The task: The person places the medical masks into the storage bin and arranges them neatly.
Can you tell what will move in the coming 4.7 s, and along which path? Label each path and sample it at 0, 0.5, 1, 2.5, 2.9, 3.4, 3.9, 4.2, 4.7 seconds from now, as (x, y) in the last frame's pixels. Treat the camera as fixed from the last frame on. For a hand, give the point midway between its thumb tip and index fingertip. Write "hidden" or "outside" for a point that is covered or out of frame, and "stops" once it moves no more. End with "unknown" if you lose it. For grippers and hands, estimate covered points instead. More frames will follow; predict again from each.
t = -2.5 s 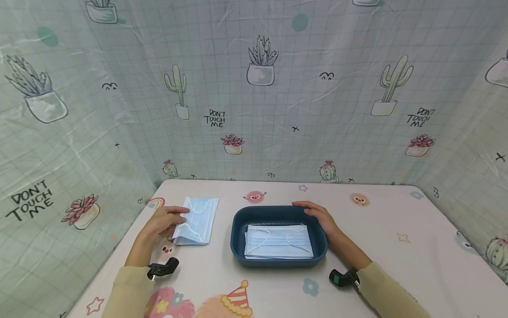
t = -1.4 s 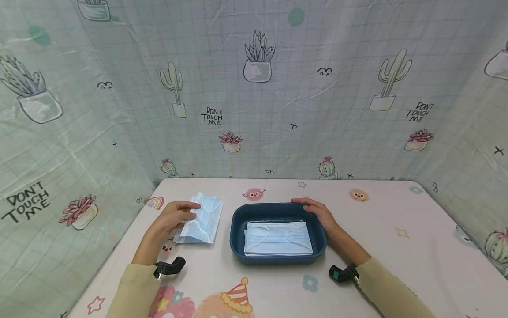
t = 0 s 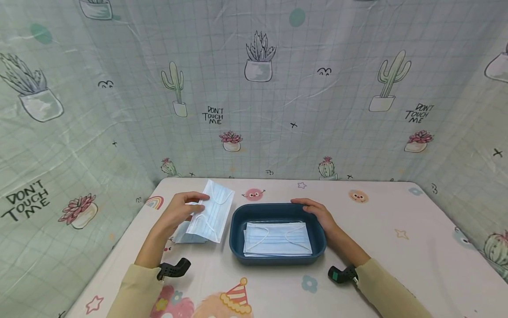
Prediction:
light blue medical mask: (211, 211) (216, 214) (217, 217) (218, 221) (219, 220) (225, 216) (227, 208) (235, 205) (269, 209)
left hand: (204, 204) (209, 206) (212, 207) (216, 209) (217, 209) (223, 205) (227, 199) (236, 198) (268, 200)

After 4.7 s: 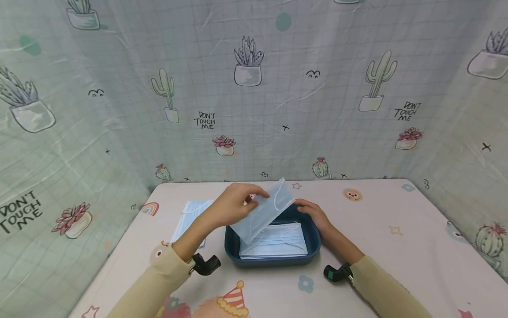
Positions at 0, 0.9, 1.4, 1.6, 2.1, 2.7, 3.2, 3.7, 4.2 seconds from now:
light blue medical mask: (263, 211) (274, 235) stops
left hand: (261, 202) (278, 225) (275, 225) (274, 222) (275, 212) (253, 198) (214, 201) (178, 202) (179, 211)

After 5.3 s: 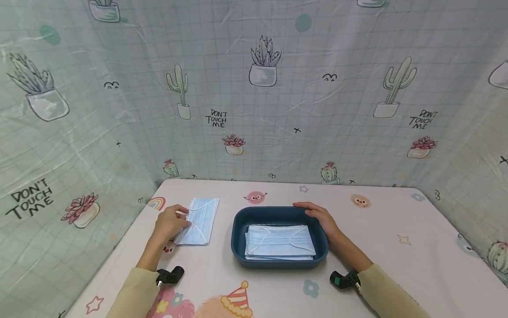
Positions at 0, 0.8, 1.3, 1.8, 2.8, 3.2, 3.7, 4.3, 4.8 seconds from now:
left hand: (185, 219) (185, 219) (183, 220) (183, 221) (187, 219) (189, 218) (189, 216) (189, 205) (191, 201)

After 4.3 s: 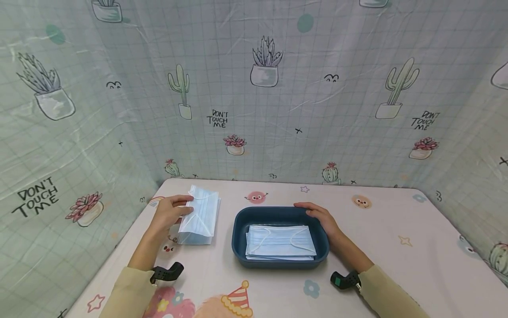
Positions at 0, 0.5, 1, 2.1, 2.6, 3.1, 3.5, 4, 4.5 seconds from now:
light blue medical mask: (200, 212) (203, 207) (204, 207) (212, 205) (214, 204) (215, 207) (218, 210) (222, 213) (222, 214)
left hand: (190, 203) (192, 200) (194, 198) (200, 196) (203, 196) (206, 196) (209, 199) (213, 202) (213, 202)

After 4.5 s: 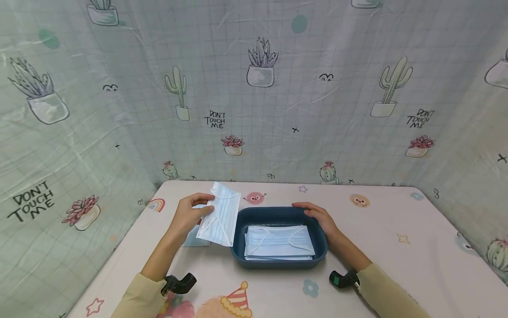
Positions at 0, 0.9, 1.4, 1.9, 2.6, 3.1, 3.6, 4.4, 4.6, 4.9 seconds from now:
light blue medical mask: (220, 215) (221, 215) (221, 216) (223, 216) (228, 216) (231, 218) (236, 216) (261, 201) (270, 204) (273, 213)
left hand: (211, 203) (213, 203) (214, 203) (216, 202) (222, 202) (225, 203) (231, 200) (262, 187) (270, 192) (276, 202)

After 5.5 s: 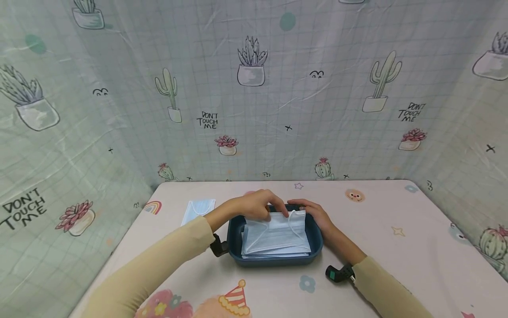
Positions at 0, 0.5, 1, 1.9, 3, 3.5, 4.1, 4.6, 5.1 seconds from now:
light blue medical mask: (196, 213) (196, 213) (196, 213) (196, 213) (196, 213) (196, 213) (196, 213) (196, 213) (193, 225)
left hand: (277, 219) (276, 226) (274, 225) (283, 218) (268, 196) (224, 192) (188, 201) (186, 220) (187, 222)

